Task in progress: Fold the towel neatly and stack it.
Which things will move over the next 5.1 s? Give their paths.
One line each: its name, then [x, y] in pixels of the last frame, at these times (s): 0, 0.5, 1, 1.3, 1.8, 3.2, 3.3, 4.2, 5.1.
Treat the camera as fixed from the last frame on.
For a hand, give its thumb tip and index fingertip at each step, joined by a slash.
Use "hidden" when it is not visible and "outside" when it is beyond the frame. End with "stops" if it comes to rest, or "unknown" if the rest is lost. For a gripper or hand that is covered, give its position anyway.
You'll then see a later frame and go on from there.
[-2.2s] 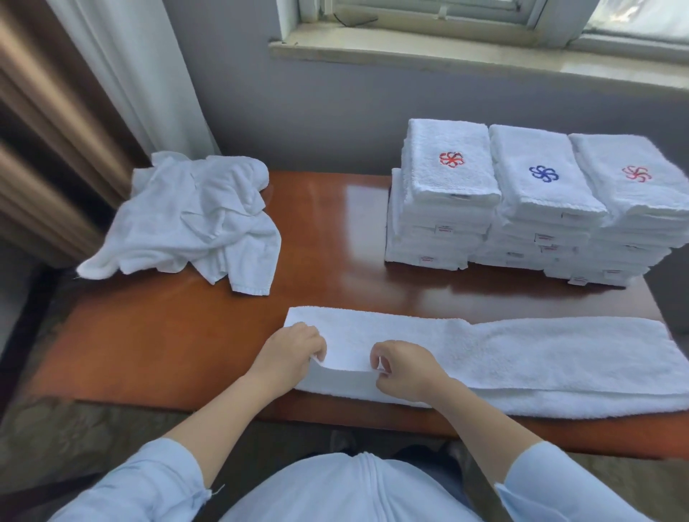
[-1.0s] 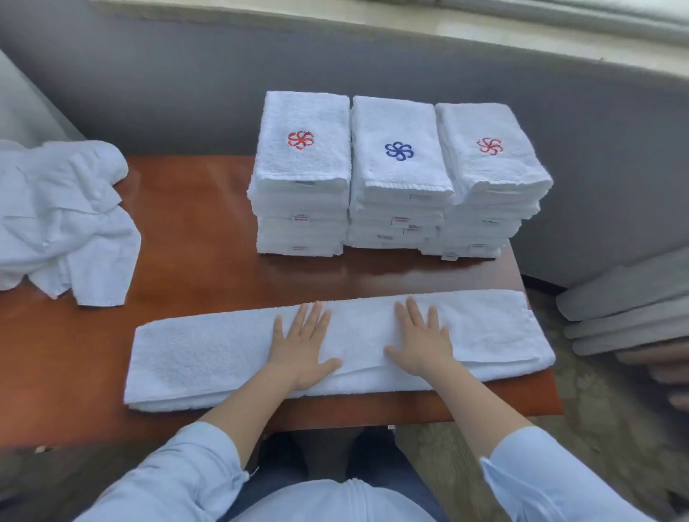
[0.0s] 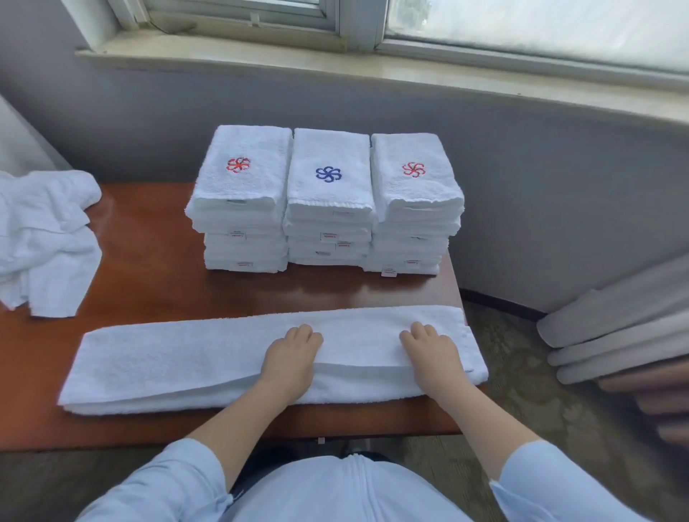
white towel with red flower: [278, 360] [278, 363] [268, 364] [267, 362] [266, 357] [214, 361] [217, 361] [249, 346] [230, 342]
left hand: [298, 357]/[316, 337] [329, 365]/[322, 372] [375, 397]/[372, 339] [390, 370]/[384, 337] [401, 343]/[398, 336] [274, 342]/[272, 311] [298, 359]/[297, 322] [304, 369]/[298, 319] [132, 324]/[146, 299]
right hand: [425, 361]/[408, 341] [420, 382]/[428, 365] [430, 367]/[444, 333] [430, 365]/[447, 329] [441, 335]/[465, 317] [312, 358]/[314, 323] [314, 360]/[316, 325] [335, 347]/[340, 318] [128, 378]/[149, 344]

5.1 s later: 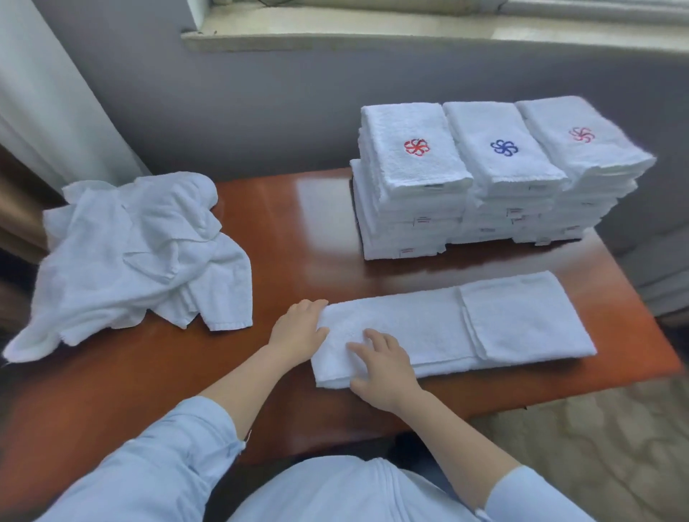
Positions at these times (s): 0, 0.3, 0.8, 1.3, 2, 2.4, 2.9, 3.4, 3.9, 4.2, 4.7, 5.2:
white towel with red flower: [454, 328] [451, 329] [471, 329] [492, 323] [512, 327] [505, 327] [509, 319] [485, 346] [475, 355] [463, 350] [465, 349] [478, 382]
left hand: [326, 324]/[324, 298] [325, 317]/[348, 297] [384, 307]/[397, 304] [506, 266]/[500, 265] [553, 280]/[546, 277] [551, 285]/[546, 271] [521, 306]/[524, 299] [484, 359]/[492, 336] [469, 365]/[453, 308] [448, 391]/[437, 298] [448, 396]/[438, 303] [476, 434]/[438, 354]
right hand: [352, 376]/[348, 342] [312, 379]/[343, 339] [385, 355]/[394, 341] [523, 331]/[539, 340] [589, 330]/[596, 322] [558, 323]/[568, 311] [562, 329]/[576, 310] [518, 412]/[518, 384] [505, 363]/[501, 319] [498, 375]/[473, 299] [493, 378]/[475, 302] [509, 412]/[494, 351]

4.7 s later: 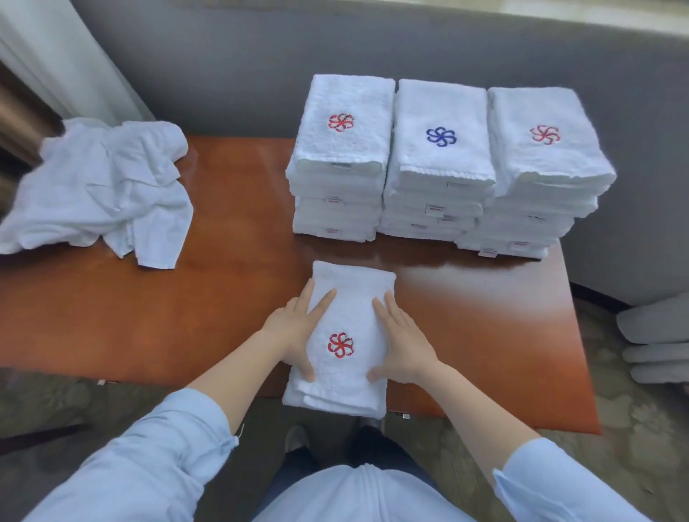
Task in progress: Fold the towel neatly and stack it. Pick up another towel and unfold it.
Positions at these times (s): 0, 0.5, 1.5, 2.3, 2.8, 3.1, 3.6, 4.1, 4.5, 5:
white towel with red flower: [344, 338] [343, 367] [334, 367] [339, 83] [343, 97] [347, 111] [354, 95] stops
left hand: [313, 377]/[333, 287] [317, 418]/[311, 335] [277, 420]/[290, 335] [276, 114]/[292, 27] [294, 115]/[311, 56] [304, 133]/[319, 84] [285, 121]/[288, 88] [54, 225]/[59, 186] outside [13, 193]/[8, 171]
right hand: [364, 373]/[376, 295] [362, 409]/[378, 348] [354, 455]/[375, 355] [377, 111]/[380, 23] [376, 111]/[376, 62] [373, 130]/[380, 86] [340, 100]/[336, 64] [103, 204]/[89, 160] [4, 238]/outside [60, 176]/[55, 145]

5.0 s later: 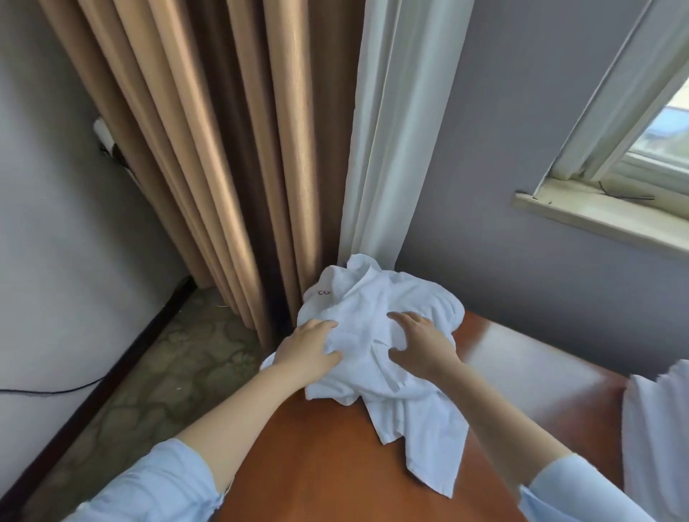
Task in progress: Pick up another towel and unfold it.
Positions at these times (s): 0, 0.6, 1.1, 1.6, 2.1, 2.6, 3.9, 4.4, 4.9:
white towel with purple flower: [361, 336] [373, 341] [375, 336] [442, 448] outside outside outside outside outside
left hand: [342, 349]/[336, 316] [356, 329]/[353, 326] [383, 296]/[382, 296] [450, 294]/[448, 298] outside outside/[548, 519] outside outside outside
right hand: [391, 348]/[389, 309] [409, 341]/[404, 343] [397, 310]/[392, 298] [499, 325]/[491, 311] outside outside outside outside outside

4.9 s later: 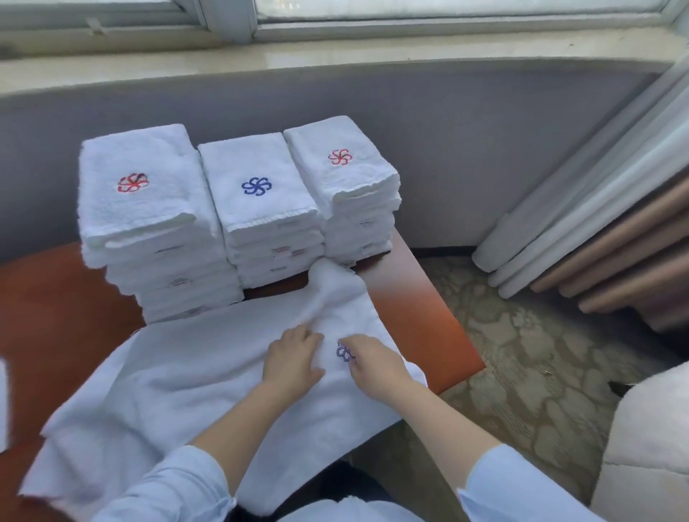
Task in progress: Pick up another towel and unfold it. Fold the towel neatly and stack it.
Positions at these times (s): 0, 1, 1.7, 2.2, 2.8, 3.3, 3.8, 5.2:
white towel with purple flower: [226, 398] [288, 379] [288, 379] [271, 372] [146, 425] [126, 462] [160, 454] [214, 412]
left hand: [321, 366]/[321, 334] [232, 384]/[240, 369] [69, 519]/[71, 495] [130, 487]/[128, 483] outside outside [119, 417]/[135, 394] [262, 310]/[258, 292]
right hand: [360, 356]/[343, 352] [286, 374]/[273, 343] [106, 479]/[72, 456] [127, 441]/[119, 448] outside outside [205, 395]/[201, 383] [343, 323]/[334, 305]

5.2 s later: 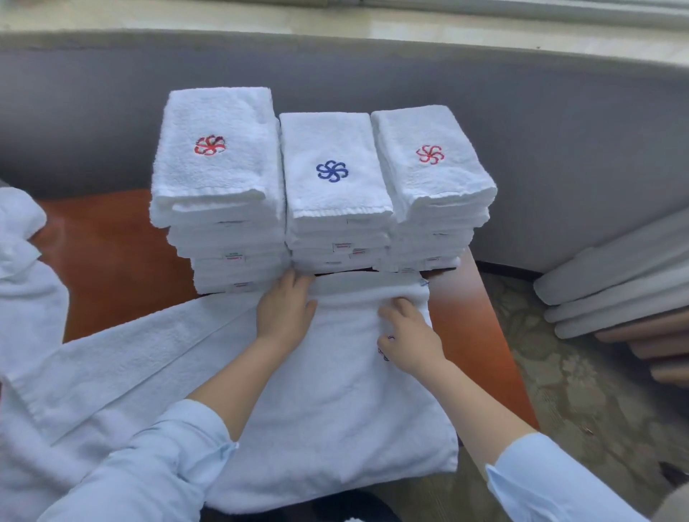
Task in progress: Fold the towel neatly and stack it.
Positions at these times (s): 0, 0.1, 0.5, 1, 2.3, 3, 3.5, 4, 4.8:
white towel with purple flower: [242, 393] [246, 390] [249, 389] [246, 396] [220, 425] [235, 411] [265, 394] [291, 397] [248, 402]
left hand: [309, 301]/[308, 281] [304, 293]/[308, 273] [300, 297]/[299, 290] [291, 300]/[298, 299] [284, 352]/[290, 355] [315, 393]/[328, 359] [341, 364]/[357, 329] [227, 404]/[238, 376] [88, 428]/[87, 418]
right hand: [389, 336]/[383, 313] [390, 337]/[384, 316] [399, 343]/[398, 332] [377, 356]/[375, 327] [422, 353]/[404, 346] [373, 408]/[370, 370] [409, 374]/[403, 332] [301, 373]/[289, 342] [140, 404]/[133, 378]

